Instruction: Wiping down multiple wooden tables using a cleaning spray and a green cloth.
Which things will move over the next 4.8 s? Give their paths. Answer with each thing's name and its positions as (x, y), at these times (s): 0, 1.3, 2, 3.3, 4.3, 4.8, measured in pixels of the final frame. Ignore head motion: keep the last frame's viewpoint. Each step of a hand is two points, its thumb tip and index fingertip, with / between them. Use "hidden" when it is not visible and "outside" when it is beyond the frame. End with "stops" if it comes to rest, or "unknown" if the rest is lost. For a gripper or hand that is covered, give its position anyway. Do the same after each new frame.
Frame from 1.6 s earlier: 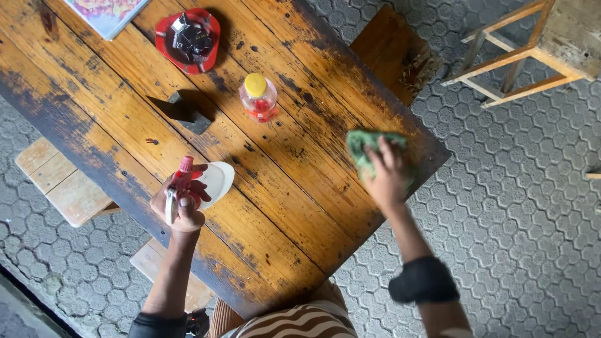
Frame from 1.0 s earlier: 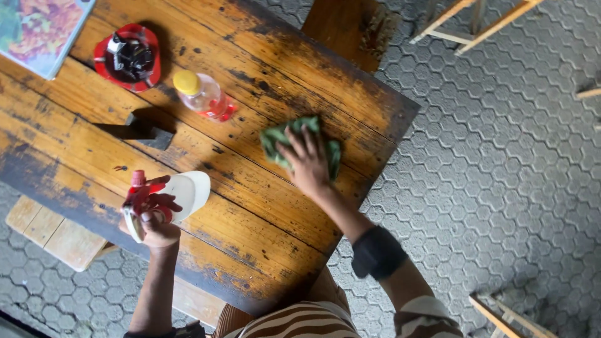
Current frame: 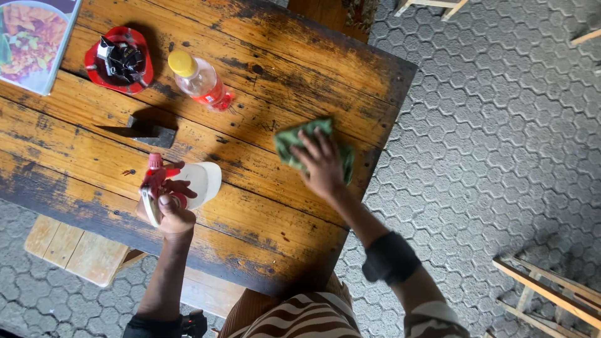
white spray bottle with pink nozzle: (181, 188) (189, 159) (187, 150) (160, 195) (131, 228) (150, 220)
green cloth: (312, 148) (312, 218) (271, 247) (344, 199) (324, 209) (278, 150)
left hand: (164, 195)/(173, 170) (189, 162)/(193, 145) (188, 147)/(192, 142) (153, 193)/(165, 186) (125, 230)/(130, 213) (144, 224)/(146, 203)
right hand: (299, 168)/(293, 149) (301, 232)/(306, 211) (253, 267)/(251, 254) (334, 207)/(336, 191) (316, 220)/(313, 204) (263, 166)/(262, 145)

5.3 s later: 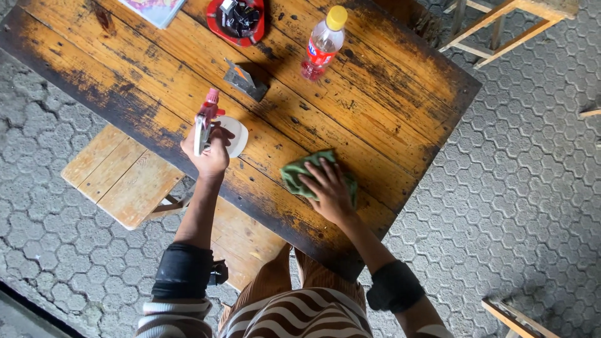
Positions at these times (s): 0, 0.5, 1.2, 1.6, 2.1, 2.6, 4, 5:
white spray bottle with pink nozzle: (219, 130) (220, 130) (222, 132) (227, 139) (225, 131) (225, 133) (217, 146) (262, 143)
green cloth: (316, 177) (362, 128) (364, 178) (390, 113) (312, 190) (354, 132) (294, 168) (314, 132)
left hand: (215, 132)/(221, 119) (215, 130)/(221, 112) (216, 134)/(220, 113) (221, 143)/(222, 118) (217, 137)/(225, 114) (220, 138)/(227, 126) (209, 143)/(215, 126) (259, 148)/(262, 131)
right hand: (308, 199)/(301, 177) (341, 132)/(351, 117) (348, 191)/(355, 169) (369, 118)/(379, 101) (303, 210)/(297, 188) (333, 140)/(339, 121) (285, 194)/(273, 170) (294, 147)/(296, 127)

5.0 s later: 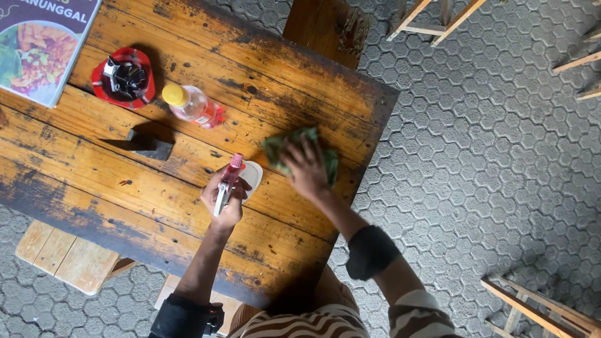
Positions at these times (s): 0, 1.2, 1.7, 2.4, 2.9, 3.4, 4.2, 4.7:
white spray bottle with pink nozzle: (239, 178) (243, 170) (237, 178) (226, 136) (233, 86) (262, 162) outside outside
green cloth: (299, 155) (300, 133) (363, 117) (293, 176) (331, 225) (411, 327) outside outside
left hand: (236, 184)/(238, 167) (239, 174)/(243, 154) (232, 185)/(237, 167) (217, 133)/(225, 124) (237, 80)/(238, 63) (280, 138)/(281, 122) outside outside
right hand: (282, 172)/(279, 153) (288, 152)/(277, 128) (344, 127)/(349, 107) (278, 191)/(276, 171) (345, 221)/(335, 215) outside/(436, 317) outside outside

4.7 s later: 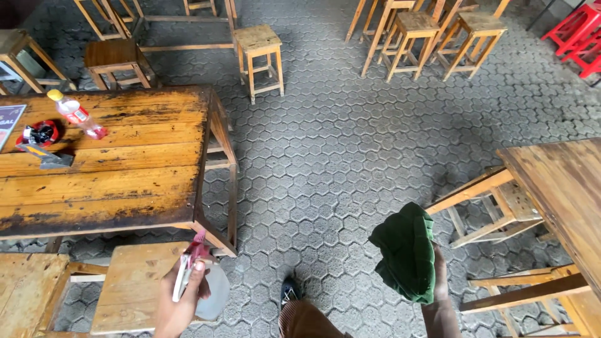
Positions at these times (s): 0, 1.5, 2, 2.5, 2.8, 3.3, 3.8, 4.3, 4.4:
white spray bottle with pink nozzle: (203, 280) outside outside outside outside outside outside outside outside
green cloth: (405, 253) (523, 306) outside outside outside outside outside outside outside
left hand: (201, 261)/(205, 265) (411, 324)/(398, 314) outside outside outside outside outside outside outside
right hand: (436, 244)/(415, 233) (556, 295)/(517, 287) outside/(592, 331) outside outside outside outside outside outside

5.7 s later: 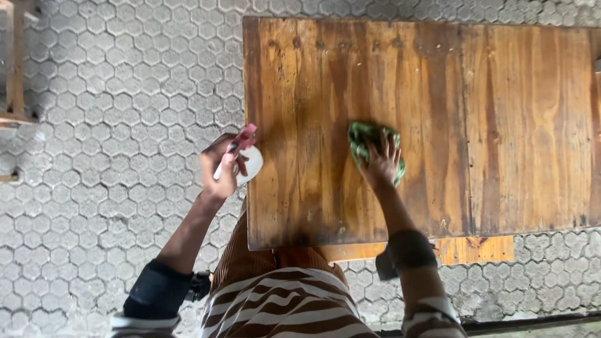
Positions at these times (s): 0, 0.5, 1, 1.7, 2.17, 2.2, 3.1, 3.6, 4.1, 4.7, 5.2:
white spray bottle with pink nozzle: (241, 157) (247, 144) (250, 147) (248, 147) (250, 149) (251, 150) (256, 150) (256, 148) (246, 147) (225, 182) (208, 148)
green cloth: (374, 149) (290, 222) (364, 145) (342, 193) (327, 166) (319, 175) (340, 180) (389, 197) (310, 190) (383, 148) (271, 213)
left hand: (229, 152)/(250, 143) (241, 150)/(253, 133) (249, 152)/(255, 133) (246, 150)/(255, 133) (246, 152)/(258, 135) (246, 152)/(258, 135) (248, 152)/(261, 138) (249, 149)/(261, 134) (240, 146)/(253, 131) (204, 186)/(222, 175) (198, 154)/(208, 142)
right hand: (347, 157)/(355, 137) (276, 246)/(273, 225) (346, 151)/(352, 134) (329, 205)/(322, 198) (313, 181)/(310, 160) (302, 191)/(300, 169) (324, 180)/(323, 166) (370, 204)/(382, 187) (297, 210)/(290, 188) (361, 153)/(370, 136) (267, 233)/(253, 220)

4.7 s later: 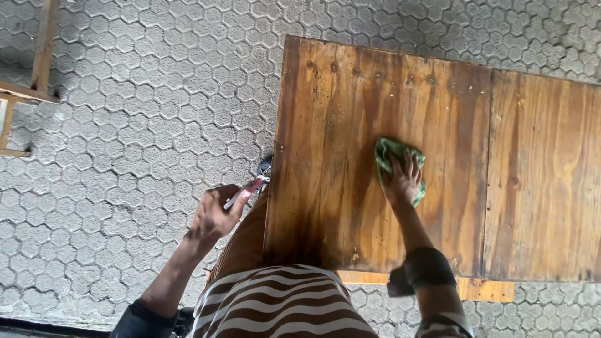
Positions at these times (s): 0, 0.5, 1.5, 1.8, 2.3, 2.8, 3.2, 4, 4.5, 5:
white spray bottle with pink nozzle: (244, 192) (228, 152) (226, 131) (218, 116) (219, 116) (215, 117) (216, 116) (204, 111) (192, 126) (200, 142)
green cloth: (399, 166) (280, 220) (303, 123) (281, 190) (296, 55) (276, 138) (279, 154) (272, 167) (342, 137) (300, 157)
left hand: (221, 194)/(242, 185) (215, 157)/(228, 146) (219, 140)/(223, 129) (212, 124)/(218, 112) (212, 124)/(218, 111) (209, 124)/(211, 113) (210, 122)/(214, 110) (207, 116)/(206, 103) (193, 112)/(202, 120) (202, 123)/(213, 129)
right hand: (376, 168)/(388, 152) (274, 240)/(262, 226) (293, 144)/(282, 119) (276, 209)/(263, 191) (290, 70)/(284, 48) (267, 159)/(258, 135) (268, 177)/(263, 154) (263, 192)/(255, 165) (329, 154)/(328, 135) (286, 173)/(279, 152)

